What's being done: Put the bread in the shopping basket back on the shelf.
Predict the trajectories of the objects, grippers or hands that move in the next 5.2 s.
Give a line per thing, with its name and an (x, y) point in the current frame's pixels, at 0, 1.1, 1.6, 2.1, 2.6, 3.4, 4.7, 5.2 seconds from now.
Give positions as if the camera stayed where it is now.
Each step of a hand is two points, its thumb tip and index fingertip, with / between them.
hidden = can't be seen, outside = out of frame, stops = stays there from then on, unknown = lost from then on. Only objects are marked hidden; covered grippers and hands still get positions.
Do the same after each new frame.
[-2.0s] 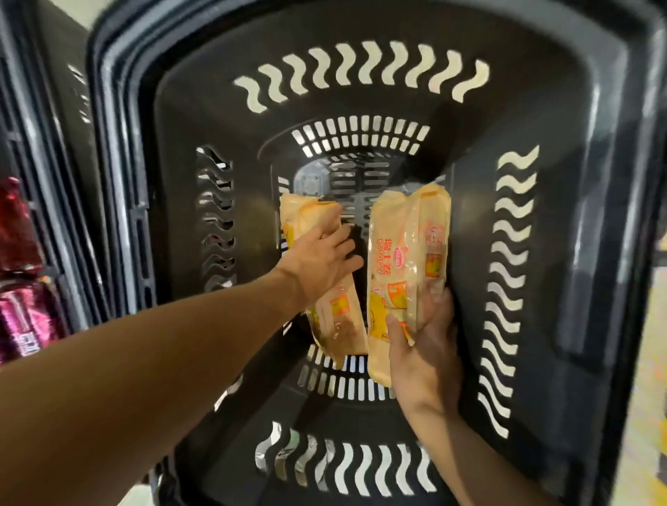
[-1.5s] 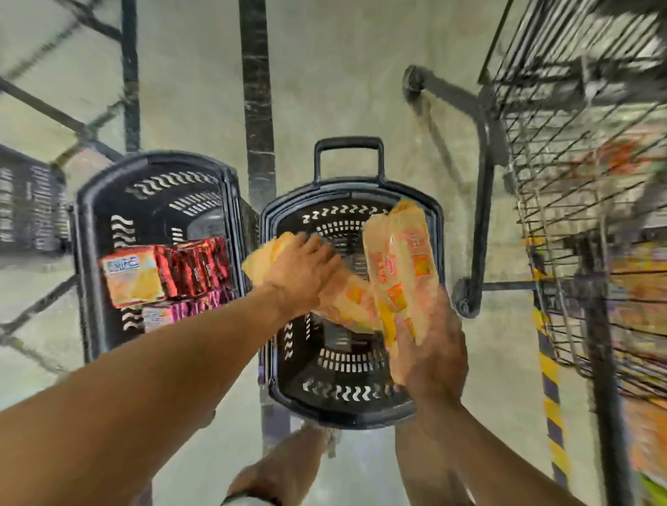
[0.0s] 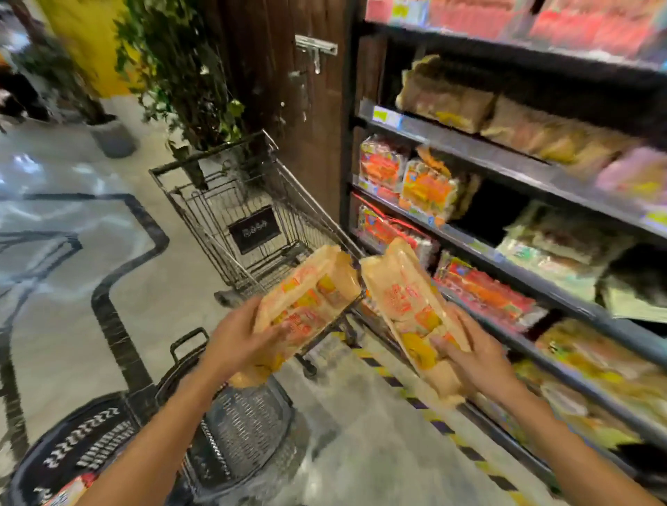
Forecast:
tan bread package: (297, 311) (404, 144) (396, 115) (394, 111) (411, 108) (412, 112) stops
tan bread package: (415, 313) (529, 170) (518, 116) (502, 142) (533, 152) stops
left hand: (290, 324)/(274, 305) (394, 138)/(394, 124) (379, 111)/(389, 95) (378, 108)/(387, 87) (388, 106)/(400, 79) (395, 115)/(408, 89) (431, 141)/(441, 121) (399, 157)/(401, 145)
right hand: (434, 333)/(443, 304) (542, 190)/(574, 158) (541, 139)/(561, 96) (531, 148)/(540, 132) (443, 111)/(474, 68) (432, 119)/(451, 99) (482, 166)/(511, 141) (477, 177)/(489, 153)

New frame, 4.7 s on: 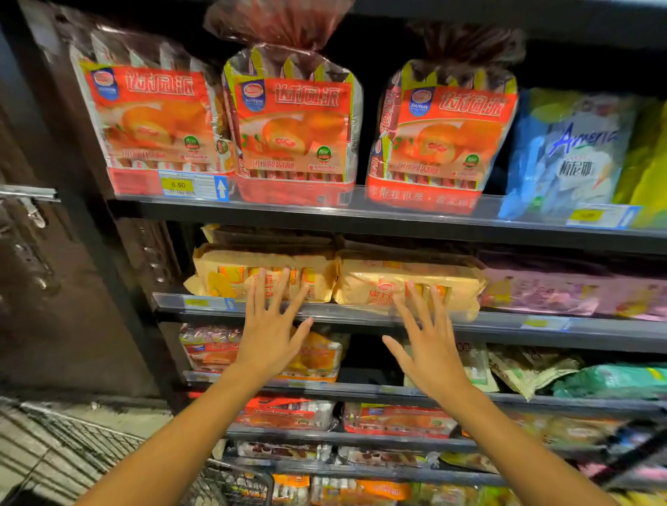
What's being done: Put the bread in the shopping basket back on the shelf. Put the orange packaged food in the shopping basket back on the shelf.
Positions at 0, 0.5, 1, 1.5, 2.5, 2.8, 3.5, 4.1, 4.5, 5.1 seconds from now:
left hand: (309, 319)/(304, 286) (288, 379)/(274, 345) outside unknown
right hand: (387, 334)/(400, 295) (402, 363)/(394, 323) (416, 460)/(388, 415) outside unknown

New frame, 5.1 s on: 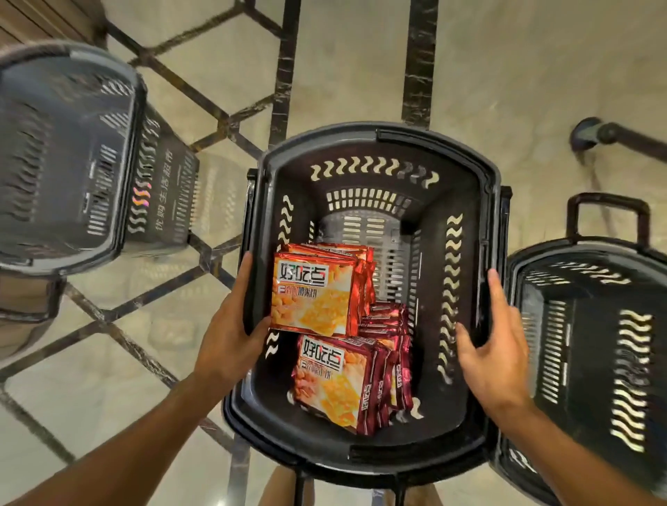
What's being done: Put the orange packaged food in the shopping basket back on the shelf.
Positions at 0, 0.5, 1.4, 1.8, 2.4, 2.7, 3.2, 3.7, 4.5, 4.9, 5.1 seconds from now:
black shopping basket with biscuit packs: (370, 303) outside hidden hidden hidden hidden hidden hidden outside outside outside
left hand: (279, 313)/(246, 255) (10, 464)/outside unknown

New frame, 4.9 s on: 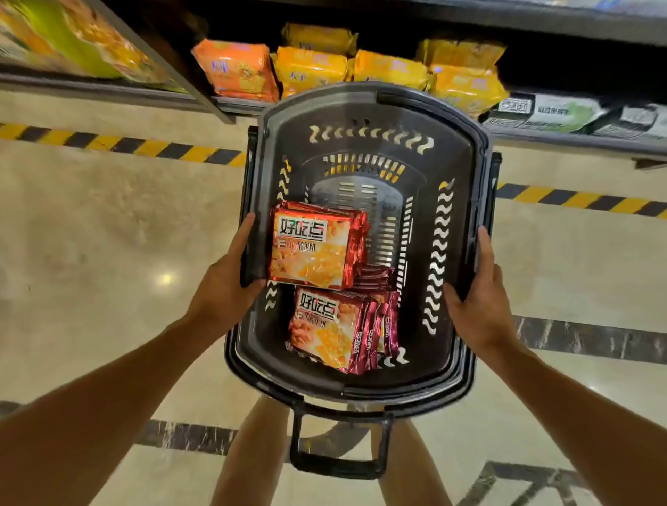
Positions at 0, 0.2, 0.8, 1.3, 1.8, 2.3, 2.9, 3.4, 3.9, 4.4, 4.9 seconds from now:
black shopping basket with biscuit packs: (363, 250) (364, 237) stops
orange biscuit pack with maroon edges: (325, 329) (325, 329) (325, 329) (325, 329) (325, 315) (324, 339) (269, 304) (270, 309) (233, 358) hidden hidden
orange biscuit pack with maroon edges: hidden hidden hidden hidden hidden hidden (342, 307) (349, 309) (437, 383) hidden hidden
left hand: (265, 277)/(247, 213) (268, 271)/(252, 207) (268, 282)/(254, 221) (266, 339)/(252, 285) (265, 349)/(259, 302) (317, 352)/(314, 316) (266, 315)/(244, 292) (270, 326)/(247, 300) (235, 367)/(205, 311) unknown
right hand: (448, 283)/(488, 229) (440, 278)/(483, 228) (441, 286)/(487, 236) (334, 334)/(374, 287) (342, 321)/(364, 305) (355, 352)/(355, 326) (344, 325)/(376, 302) (345, 313)/(371, 303) (460, 401)/(476, 378) unknown

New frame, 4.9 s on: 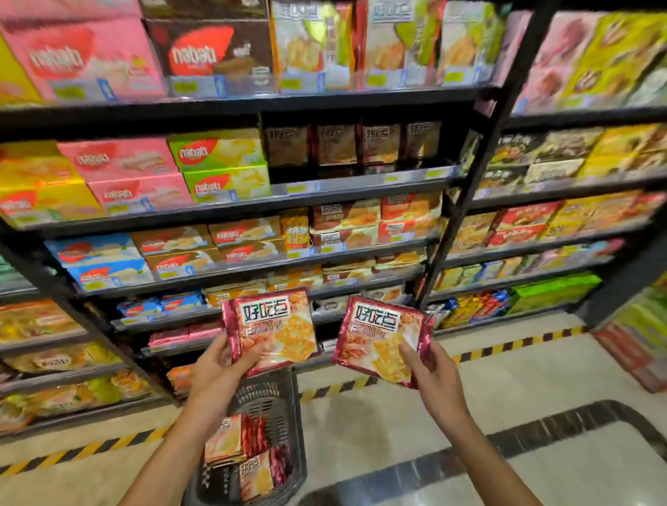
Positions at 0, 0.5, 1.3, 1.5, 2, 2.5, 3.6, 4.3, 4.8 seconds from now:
orange biscuit pack with maroon edges: (272, 331) (336, 270) (358, 162) (363, 155) (381, 160) (384, 164) stops
orange biscuit pack with maroon edges: (381, 340) (445, 283) (436, 177) (438, 164) (441, 149) (437, 141) (421, 169) stops
left hand: (264, 350)/(256, 331) (330, 284)/(318, 265) (356, 166)/(347, 156) (361, 158)/(352, 149) (377, 156)/(367, 161) (386, 168)/(376, 156) (412, 183)/(400, 168) (389, 200)/(385, 186) (316, 361)/(295, 368)
right hand: (404, 348)/(402, 341) (478, 284)/(475, 279) (450, 168)/(450, 170) (453, 155)/(452, 155) (459, 140)/(458, 134) (457, 128)/(458, 122) (423, 175)/(419, 166) (416, 187)/(408, 173) (362, 292)/(342, 294)

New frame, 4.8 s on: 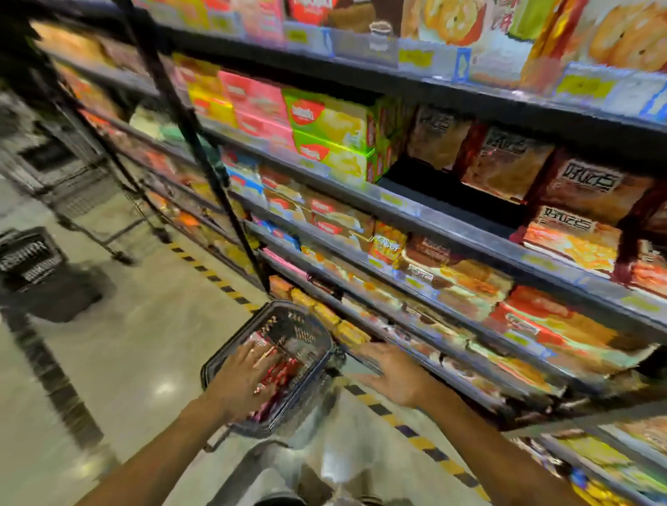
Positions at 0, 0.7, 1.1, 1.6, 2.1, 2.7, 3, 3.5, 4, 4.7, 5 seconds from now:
orange biscuit pack with maroon edges: hidden (254, 395) (254, 395) (254, 395) (254, 394) (238, 386) (234, 384) (240, 379) (246, 375) (241, 372) (232, 348)
orange biscuit pack with maroon edges: hidden hidden hidden hidden hidden (254, 372) (254, 372) (263, 398) (260, 405) (256, 394) (258, 372)
left hand: (273, 383)/(266, 368) (171, 418)/(174, 422) (195, 392)/(200, 383) (235, 389)/(242, 384) (237, 391)/(244, 386) (224, 393)/(234, 377) (224, 386)/(229, 376) (231, 383)/(236, 370) (237, 375)/(243, 362) (234, 374)/(240, 360) (226, 351)/(228, 341)
right hand: (351, 371)/(355, 348) (233, 397)/(264, 387) (261, 390)/(272, 378) (261, 400)/(277, 394) (259, 396)/(274, 398) (244, 385)/(253, 382) (246, 393)/(261, 384) (256, 397)/(279, 397) (264, 401)/(269, 402) (262, 392)/(271, 397) (262, 375)/(273, 376)

